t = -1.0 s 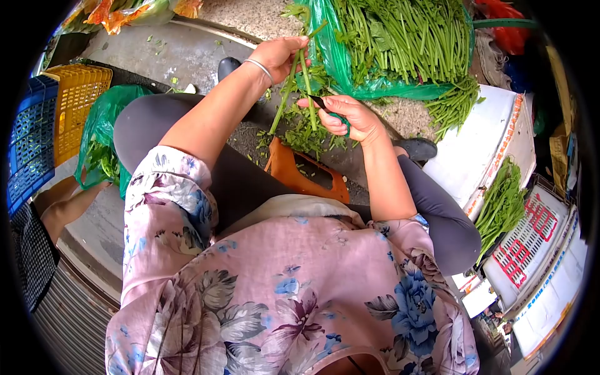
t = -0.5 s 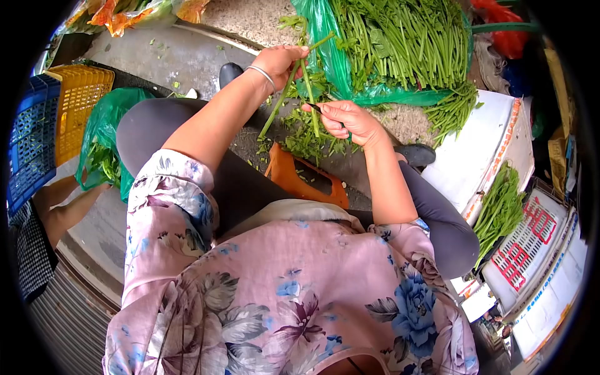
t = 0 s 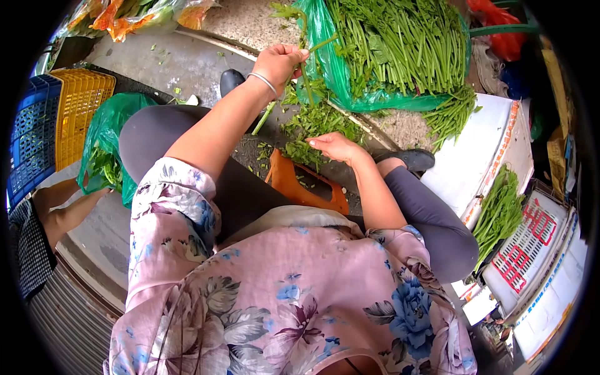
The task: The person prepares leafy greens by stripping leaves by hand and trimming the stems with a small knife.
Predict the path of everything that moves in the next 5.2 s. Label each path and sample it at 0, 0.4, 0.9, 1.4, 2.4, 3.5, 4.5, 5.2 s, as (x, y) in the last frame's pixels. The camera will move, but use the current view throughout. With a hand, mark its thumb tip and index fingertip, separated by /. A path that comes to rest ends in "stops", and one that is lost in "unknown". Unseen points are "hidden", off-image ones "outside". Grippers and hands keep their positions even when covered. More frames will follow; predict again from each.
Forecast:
small green-handled knife: (337, 116) (345, 110) (333, 105) hidden hidden (324, 128) hidden hidden
few thin green stalks: (302, 73) (306, 76) (309, 79) (309, 84) (316, 82) (307, 80) (332, 59) (478, 109)
left hand: (306, 53)/(301, 55) (313, 64)/(308, 63) (317, 75)/(312, 73) (315, 70)/(311, 71) (317, 75)/(315, 78) (309, 64)/(308, 64) (320, 70)/(309, 63) (320, 85)/(313, 75)
right hand: (310, 141)/(309, 140) (341, 81)/(333, 76) (324, 77)/(320, 69) (349, 81)/(354, 69) (352, 66)/(345, 71) (318, 113)/(303, 121) (340, 90)/(338, 91) (465, 116)/(463, 118)

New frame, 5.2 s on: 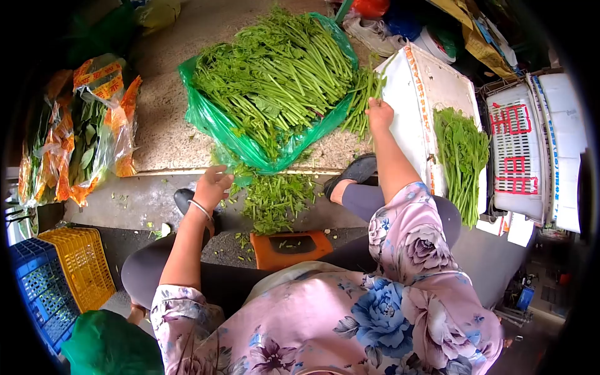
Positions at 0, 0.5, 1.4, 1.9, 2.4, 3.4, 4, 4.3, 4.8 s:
small green-handled knife: hidden (336, 90) (269, 90) (290, 66) hidden hidden hidden hidden hidden
bunch of leafy green stalks: hidden hidden hidden (280, 70) (235, 148) (225, 147) (222, 156) (221, 155) (215, 153)
left hand: (231, 177)/(225, 169) (234, 177)/(228, 171) (242, 178)/(235, 167) (247, 167)/(242, 161) (232, 152)/(234, 145) (231, 159)/(229, 153) (226, 164)/(220, 158) (226, 164)/(220, 157) (218, 163)/(213, 154)
right hand: (371, 100)/(372, 104) (329, 90)/(331, 89) (271, 94)/(273, 86) (277, 72)/(275, 75) (234, 153)/(235, 153) (228, 137)/(236, 115) (230, 142)/(237, 120) (243, 128)/(248, 112) (218, 145)/(225, 126)

